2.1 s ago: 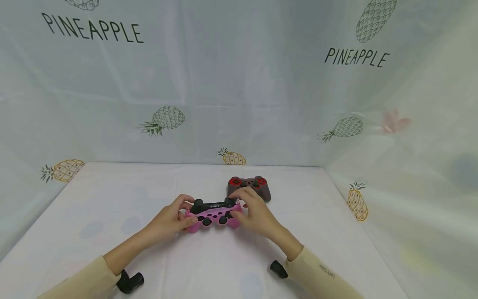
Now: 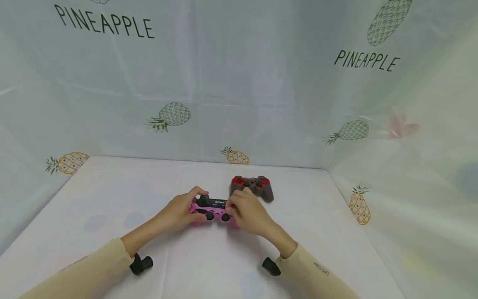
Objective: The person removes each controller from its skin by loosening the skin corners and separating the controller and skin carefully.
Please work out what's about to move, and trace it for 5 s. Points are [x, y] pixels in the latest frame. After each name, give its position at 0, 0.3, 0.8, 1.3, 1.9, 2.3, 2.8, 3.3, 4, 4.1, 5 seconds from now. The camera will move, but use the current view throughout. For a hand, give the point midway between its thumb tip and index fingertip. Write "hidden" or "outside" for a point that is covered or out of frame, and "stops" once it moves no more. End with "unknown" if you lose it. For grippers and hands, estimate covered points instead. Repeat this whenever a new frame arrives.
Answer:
pink silicone controller skin: [217, 213] [216, 215] [217, 215] [216, 216] [216, 215] [216, 214] [216, 213] [204, 212] stops
right hand: [228, 213] [229, 216] [230, 224] [227, 225] [228, 221] [230, 216] [227, 213] [217, 212] [214, 212] stops

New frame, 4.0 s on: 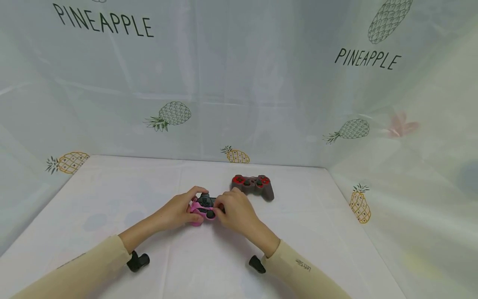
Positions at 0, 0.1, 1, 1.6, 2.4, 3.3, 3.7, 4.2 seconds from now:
pink silicone controller skin: [202, 211] [202, 211] [202, 212] [201, 213] [203, 216] [208, 213] [216, 214] [217, 213]
right hand: [215, 212] [215, 212] [214, 215] [213, 223] [213, 229] [218, 219] [230, 212] [239, 212]

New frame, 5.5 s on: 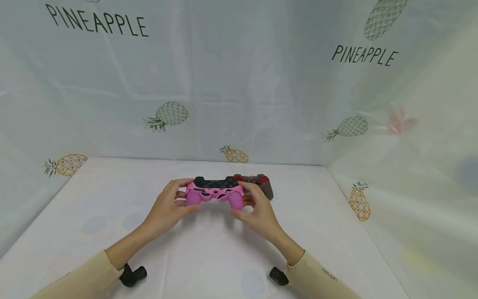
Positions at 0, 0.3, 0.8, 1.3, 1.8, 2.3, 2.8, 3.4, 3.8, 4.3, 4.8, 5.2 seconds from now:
black game controller: [214, 184] [213, 186] [213, 188] [212, 187] [214, 183] [212, 187] [209, 190] [207, 189] [207, 192] [202, 197] stops
pink silicone controller skin: [214, 194] [213, 196] [213, 198] [212, 199] [214, 193] [212, 197] [209, 201] [206, 199] [207, 201] [202, 203] stops
left hand: [196, 196] [194, 199] [192, 203] [188, 204] [192, 202] [189, 210] [184, 215] [183, 210] stops
right hand: [235, 200] [235, 204] [235, 211] [237, 212] [239, 209] [234, 206] [231, 212] [230, 211] [229, 210] [222, 211] stops

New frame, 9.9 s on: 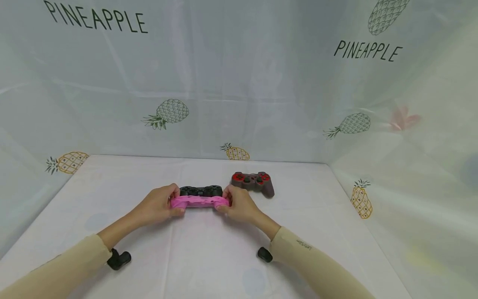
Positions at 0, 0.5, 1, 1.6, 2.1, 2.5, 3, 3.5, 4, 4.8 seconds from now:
black game controller: [201, 192] [197, 189] [195, 186] [194, 185] stops
pink silicone controller skin: [199, 201] [196, 199] [194, 196] [192, 195] [192, 196] [192, 196] [189, 200] [189, 200] [190, 200] [191, 212]
left hand: [180, 209] [176, 206] [173, 203] [172, 201] [172, 202] [172, 203] [173, 201] [173, 200] [171, 199] [176, 214]
right hand: [220, 206] [216, 204] [214, 201] [213, 200] [212, 201] [211, 201] [205, 207] [205, 208] [205, 210] [208, 217]

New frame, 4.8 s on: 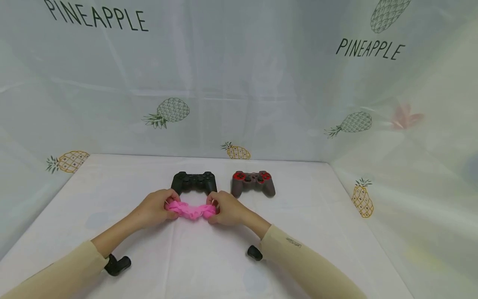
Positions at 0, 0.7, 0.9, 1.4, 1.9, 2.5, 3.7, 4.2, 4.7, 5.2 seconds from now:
pink silicone controller skin: [192, 211] [201, 218] [201, 219] [202, 222] [205, 221] [202, 199] [200, 197] [198, 201] [197, 209] [194, 217]
left hand: [177, 213] [191, 223] [193, 223] [189, 224] [185, 226] [181, 194] [177, 194] [173, 196] [176, 202] [172, 214]
right hand: [209, 216] [212, 221] [210, 219] [217, 222] [226, 226] [221, 211] [226, 200] [223, 202] [220, 208] [217, 218]

